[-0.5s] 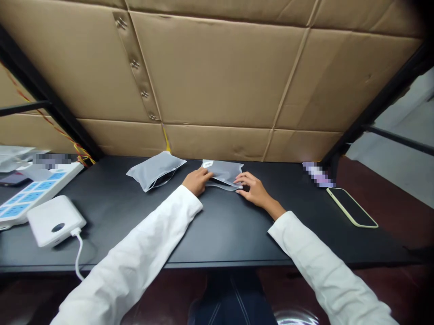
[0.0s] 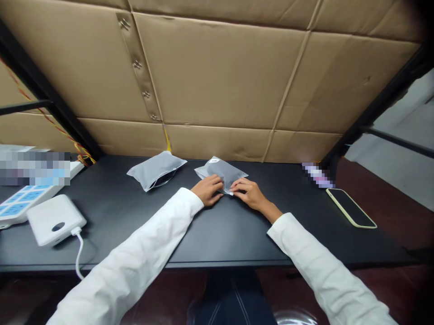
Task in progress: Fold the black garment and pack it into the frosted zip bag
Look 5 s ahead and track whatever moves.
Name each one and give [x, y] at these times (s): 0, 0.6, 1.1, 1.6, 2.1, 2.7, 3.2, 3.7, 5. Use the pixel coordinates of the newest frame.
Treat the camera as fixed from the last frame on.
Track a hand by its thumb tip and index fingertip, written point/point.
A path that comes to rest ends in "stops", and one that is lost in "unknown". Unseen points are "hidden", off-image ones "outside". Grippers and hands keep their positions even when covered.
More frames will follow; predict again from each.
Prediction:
frosted zip bag with white label: [221, 172] [219, 174] [230, 173] [230, 170] [227, 171] [227, 171] [231, 173] [233, 175] [229, 183]
left hand: [222, 193]/[221, 192] [231, 189]/[229, 189] [227, 184]/[225, 185] [209, 175]/[207, 176] [203, 181]/[201, 171] [204, 180]/[203, 172] [222, 188]/[220, 192] [226, 193]/[225, 200] [216, 179]/[217, 181]
right hand: [233, 192]/[230, 193] [233, 188]/[232, 192] [237, 184]/[235, 185] [254, 172]/[254, 173] [264, 177]/[265, 172] [257, 179]/[260, 172] [247, 181]/[246, 171] [233, 195]/[233, 197] [234, 196]/[230, 190]

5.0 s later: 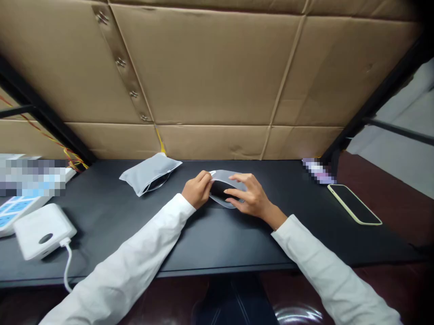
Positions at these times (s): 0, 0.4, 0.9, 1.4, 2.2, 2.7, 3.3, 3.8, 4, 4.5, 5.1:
frosted zip bag with white label: [224, 184] [223, 181] [221, 176] [207, 171] stops
black garment: [220, 190] [227, 191] [235, 198] [237, 196] [242, 193] [237, 193] [238, 194] [242, 193] [244, 193] [229, 211] [234, 216]
left hand: [211, 181]/[213, 183] [220, 192]/[222, 191] [212, 184]/[222, 178] [208, 189]/[207, 176] [216, 214]/[223, 200] [212, 202]/[222, 195] [213, 205]/[219, 200] [236, 220]/[226, 210] [232, 225]/[222, 215] [202, 171]/[197, 172] [199, 232]/[220, 225]
right hand: [230, 198]/[226, 192] [233, 193]/[231, 189] [252, 178]/[254, 188] [256, 173]/[257, 175] [271, 174]/[275, 161] [263, 193]/[262, 184] [260, 181]/[263, 185] [260, 176]/[259, 175] [267, 168]/[264, 168] [259, 182]/[253, 174] [269, 197]/[258, 187]

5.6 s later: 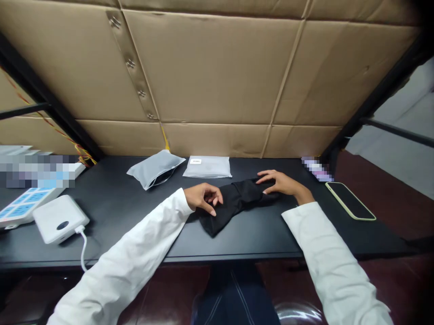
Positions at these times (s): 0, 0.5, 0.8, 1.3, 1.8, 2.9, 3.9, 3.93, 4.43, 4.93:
frosted zip bag with white label: [208, 167] [208, 167] [208, 167] [208, 167] [208, 167] [208, 167] [210, 165] [211, 166] [242, 175] [240, 173]
black garment: [236, 200] [234, 197] [234, 199] [238, 201] [244, 191] [246, 199] [252, 170] [252, 170] [225, 204] hidden
left hand: [216, 216]/[220, 205] [211, 210]/[210, 189] [203, 217]/[217, 200] [225, 206]/[220, 202] [237, 187]/[231, 187] [242, 195]/[240, 197] [194, 171]/[197, 167] [195, 171]/[200, 169] [226, 186]/[233, 177] [225, 188]/[244, 178]
right hand: [263, 193]/[257, 183] [265, 184]/[266, 171] [265, 184]/[273, 178] [261, 189]/[261, 172] [252, 178]/[250, 173] [245, 186]/[246, 199] [257, 165]/[252, 165] [256, 166]/[254, 164] [231, 202]/[219, 199] unknown

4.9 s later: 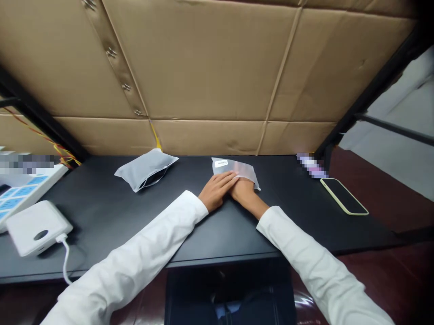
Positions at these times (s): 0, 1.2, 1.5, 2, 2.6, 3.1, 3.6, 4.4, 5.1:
frosted zip bag with white label: [235, 172] [220, 172] [219, 173] [215, 171] [214, 171] [216, 169] [230, 163] [225, 164] [225, 164]
left hand: [220, 188]/[240, 177] [214, 182]/[216, 183] [210, 182]/[214, 184] [218, 184]/[220, 187] [225, 194]/[224, 192] [225, 184]/[223, 187] [210, 171]/[206, 174] [209, 177]/[204, 167] [208, 178]/[204, 167]

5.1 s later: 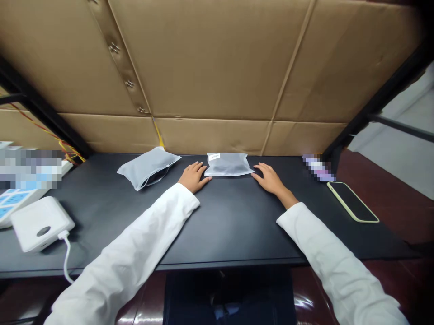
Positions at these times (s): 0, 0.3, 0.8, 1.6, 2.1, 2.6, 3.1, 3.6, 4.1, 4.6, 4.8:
right hand: [252, 174]/[253, 167] [253, 174]/[254, 168] [253, 174]/[254, 169] [253, 174]/[254, 169] [253, 174]/[255, 168] [244, 175]/[241, 170] [209, 176]/[210, 179] [212, 176]/[212, 179] [253, 173]/[253, 177] [257, 171]/[257, 174] [253, 171]/[252, 175]

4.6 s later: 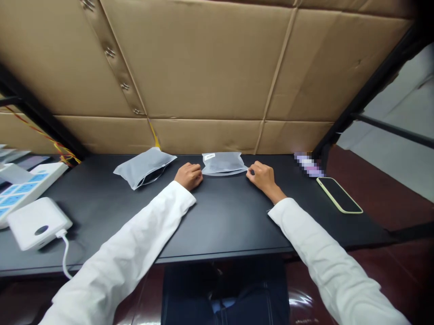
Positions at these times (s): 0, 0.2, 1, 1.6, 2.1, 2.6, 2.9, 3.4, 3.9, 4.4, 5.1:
frosted zip bag with white label: [224, 163] [222, 165] [221, 167] [220, 167] [217, 165] [219, 173] [225, 166] stops
black garment: hidden [224, 167] [222, 168] [223, 168] [227, 174] [249, 201] [249, 214] [247, 203] [241, 209] [244, 213] [226, 196]
left hand: [202, 173]/[200, 178] [206, 173]/[204, 177] [211, 175]/[215, 166] [213, 173]/[214, 171] [225, 185]/[224, 184] [235, 212]/[234, 205] [236, 216]/[234, 211] [235, 211]/[241, 199] [221, 183]/[220, 172] [229, 198]/[228, 183] [192, 187]/[194, 176]
right hand: [250, 169]/[250, 172] [246, 169]/[246, 173] [239, 172]/[240, 176] [241, 172]/[242, 175] [245, 170]/[245, 174] [248, 169]/[248, 172] [251, 167]/[252, 170] [251, 170]/[251, 170] [254, 174]/[253, 164] [254, 177]/[257, 179] [259, 190]/[257, 187]

